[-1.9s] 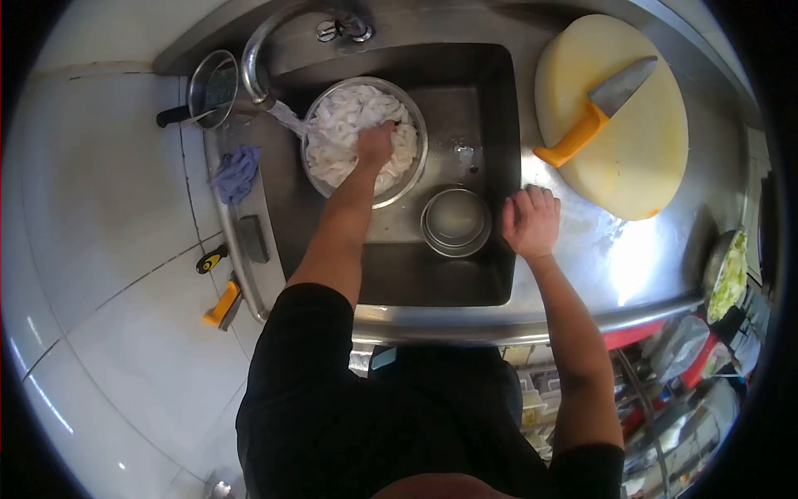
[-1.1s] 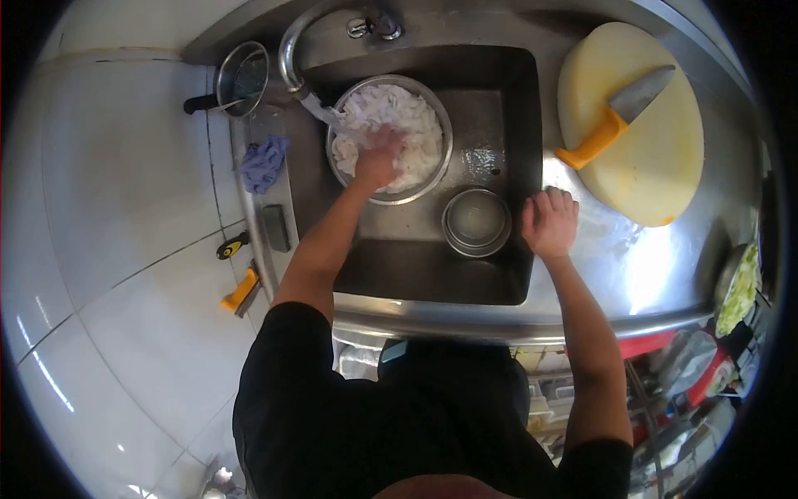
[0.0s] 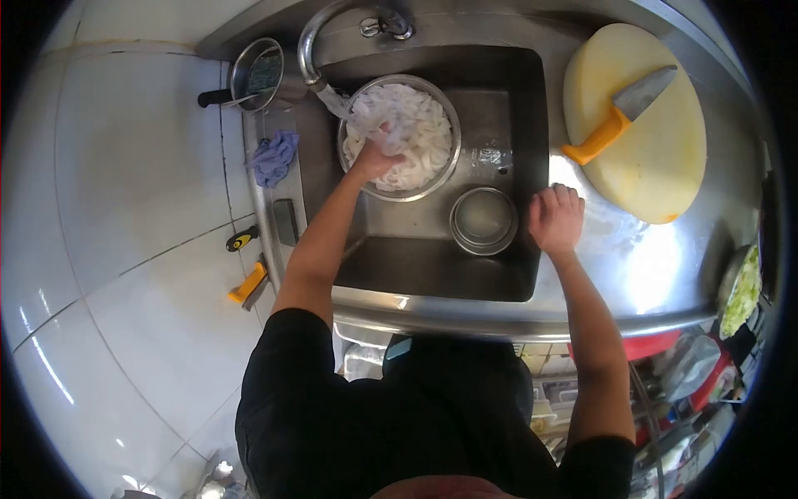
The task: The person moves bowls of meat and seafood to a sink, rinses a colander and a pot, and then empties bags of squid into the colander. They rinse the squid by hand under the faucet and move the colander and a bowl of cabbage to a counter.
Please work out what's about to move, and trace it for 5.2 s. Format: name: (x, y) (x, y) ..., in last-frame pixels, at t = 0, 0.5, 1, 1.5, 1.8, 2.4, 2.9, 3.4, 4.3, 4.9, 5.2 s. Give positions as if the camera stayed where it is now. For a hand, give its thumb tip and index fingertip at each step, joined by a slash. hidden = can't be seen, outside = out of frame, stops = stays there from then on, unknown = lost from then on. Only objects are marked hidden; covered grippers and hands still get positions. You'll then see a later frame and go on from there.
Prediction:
left hand: (402, 157)/(385, 123) (399, 148)/(384, 128) (421, 159)/(406, 136) (415, 152)/(409, 144) (413, 141)/(404, 126) (388, 140)/(377, 119) (387, 132)/(367, 117) (387, 126)/(377, 122) (395, 134)/(388, 136) (391, 138)/(386, 133) (393, 144)/(384, 133)

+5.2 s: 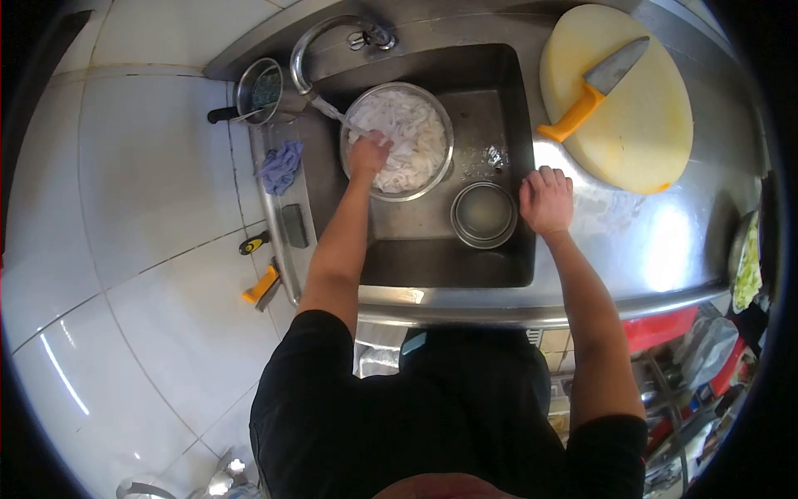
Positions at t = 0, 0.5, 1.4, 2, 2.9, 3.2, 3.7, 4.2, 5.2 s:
cylindrical steel pot: (484, 213) (484, 213) (484, 213) (484, 213) (484, 213) (484, 213) (484, 213) (485, 211) (453, 205)
left hand: (390, 148)/(381, 138) (402, 147)/(399, 136) (338, 96)/(345, 97) (368, 133)/(371, 140) (359, 173)/(350, 173) (355, 174)/(347, 171) (356, 176)/(349, 170) (356, 175)/(349, 169) (454, 256)/(453, 233)
right hand: (527, 184)/(533, 183) (526, 183)/(533, 183) (527, 186)/(532, 185) (444, 166)/(447, 168) (346, 30)/(349, 40) (345, 34)/(348, 44) (348, 55)/(355, 67) (501, 200)/(514, 190) (468, 210)/(481, 205)

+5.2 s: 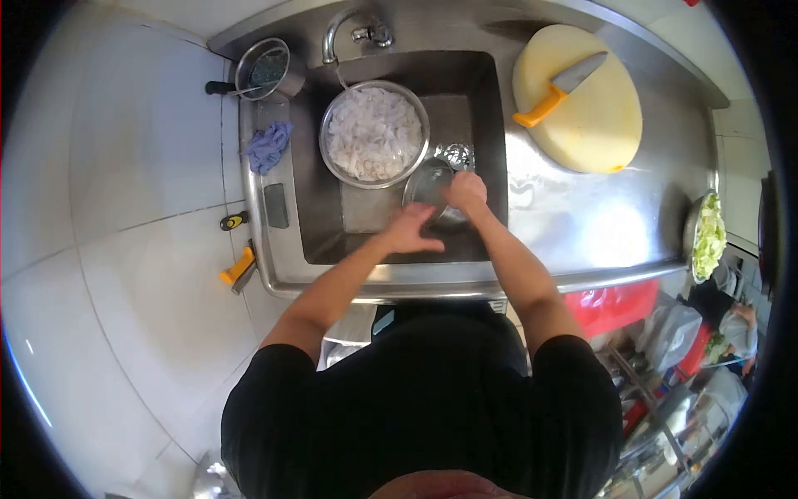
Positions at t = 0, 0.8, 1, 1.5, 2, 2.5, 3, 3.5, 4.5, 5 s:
steel colander of squid pieces: (374, 133) (374, 133) (374, 133) (374, 133) (374, 133) (374, 133) (373, 132) (374, 146) (432, 174) (583, 112)
cylindrical steel pot: (433, 188) (450, 211) (439, 205) (525, 245) (637, 209) (674, 173) stops
left hand: (436, 231)/(435, 211) (415, 214)/(437, 212) (392, 212)/(415, 204) (512, 298)/(510, 282) (521, 262)/(521, 249) (356, 221)/(351, 217) (339, 165)/(327, 165) (328, 166)/(327, 165) (354, 174)/(356, 157) (513, 86)/(499, 63)
right hand: (448, 190)/(458, 187) (545, 273)/(549, 268) (564, 289)/(566, 286) (550, 318)/(586, 295) (631, 266)/(633, 260) (529, 250)/(522, 236) (416, 148)/(429, 141) (425, 178)/(426, 159) (492, 235)/(504, 216) (618, 207)/(626, 198)

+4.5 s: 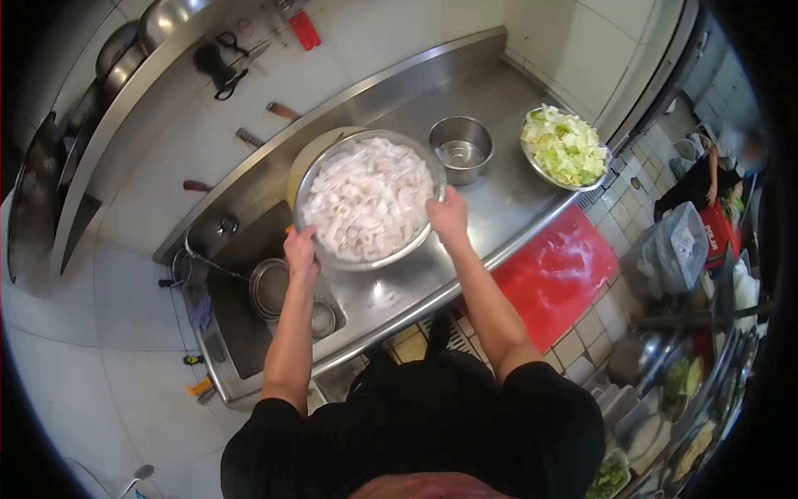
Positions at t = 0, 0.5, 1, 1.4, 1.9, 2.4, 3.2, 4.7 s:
steel colander of squid pieces: (369, 200) (443, 130) (462, 121) (469, 92) (492, 57) stops
small steel bowl: (320, 321) (320, 321) (320, 321) (320, 321) (320, 321) (320, 321) (320, 321) (275, 282)
left hand: (313, 228)/(311, 219) (395, 142)/(382, 141) (388, 154)/(401, 163) (308, 297)/(317, 303) (268, 424)/(274, 429) (254, 310)/(258, 317) (229, 280)/(236, 282) (270, 295)/(266, 293)
right hand: (429, 202)/(430, 193) (495, 143)/(497, 139) (475, 151)/(451, 140) (484, 115)/(464, 104) (462, 143)/(455, 150) (424, 212)/(434, 202) (288, 271)/(297, 273) (370, 282)/(377, 289)

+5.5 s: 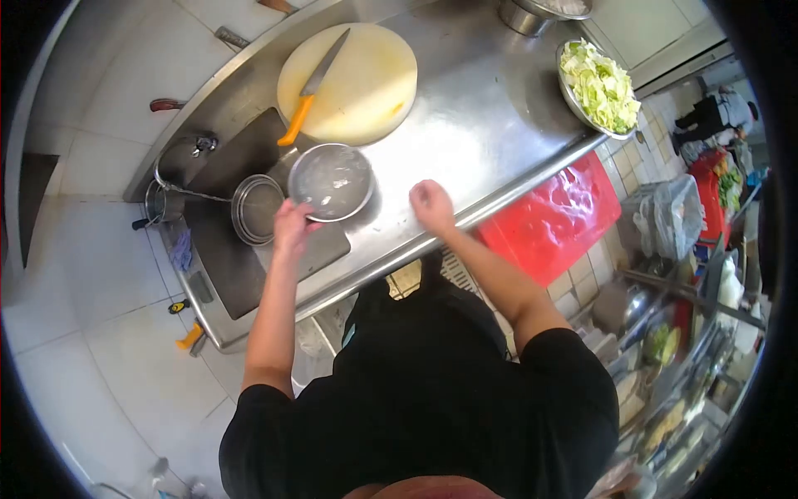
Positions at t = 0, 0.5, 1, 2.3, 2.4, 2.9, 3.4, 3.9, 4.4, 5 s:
small steel bowl: (330, 182) (413, 153) (300, 195) (236, 279) (242, 260) (253, 215) (256, 207) stops
left hand: (309, 206)/(309, 200) (396, 166)/(390, 172) (284, 225)/(283, 219) (231, 312)/(233, 309) (234, 288)/(236, 285) (223, 220)/(227, 217) (212, 168)/(214, 169) (195, 142)/(205, 146) (198, 142)/(204, 142) (199, 140)/(200, 135)
right hand: (413, 194)/(417, 192) (483, 152)/(499, 115) (457, 212)/(434, 161) (540, 228)/(544, 229) (541, 253)/(540, 255) (529, 343)/(521, 347) (498, 399)/(492, 402) (464, 426)/(458, 427) (459, 438)/(451, 443) (459, 438)/(453, 444)

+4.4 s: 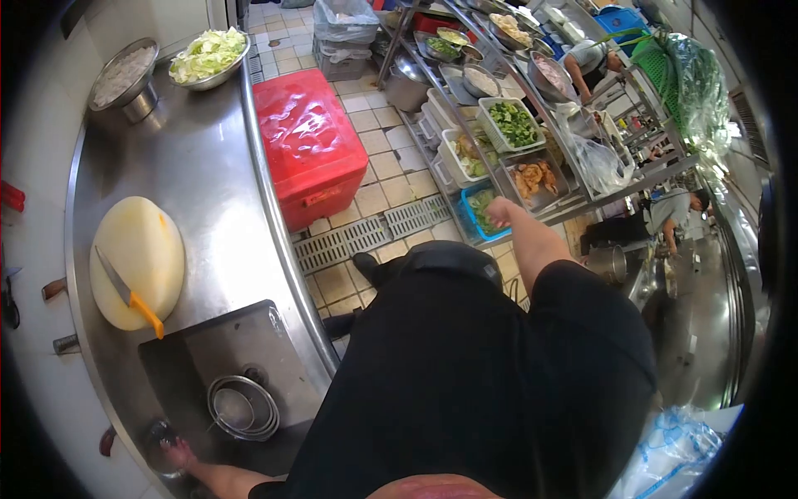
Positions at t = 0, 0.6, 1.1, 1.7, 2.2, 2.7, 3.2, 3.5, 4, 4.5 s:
left hand: (159, 441)/(162, 437) (157, 438)/(154, 437) (169, 428)/(164, 430) (204, 425)/(197, 430) (180, 208)/(174, 202) (264, 204)/(259, 204) (293, 243)/(270, 233) (291, 243)/(272, 236) (289, 228)/(267, 214) (278, 234)/(266, 234)
right hand: (487, 213)/(493, 220) (487, 213)/(493, 218) (482, 213)/(487, 231) (441, 189)/(449, 198) (455, 188)/(458, 193) (455, 194)/(457, 201) (433, 191)/(438, 198) (460, 221)/(465, 230) (459, 211)/(463, 219) (457, 184)/(457, 191)

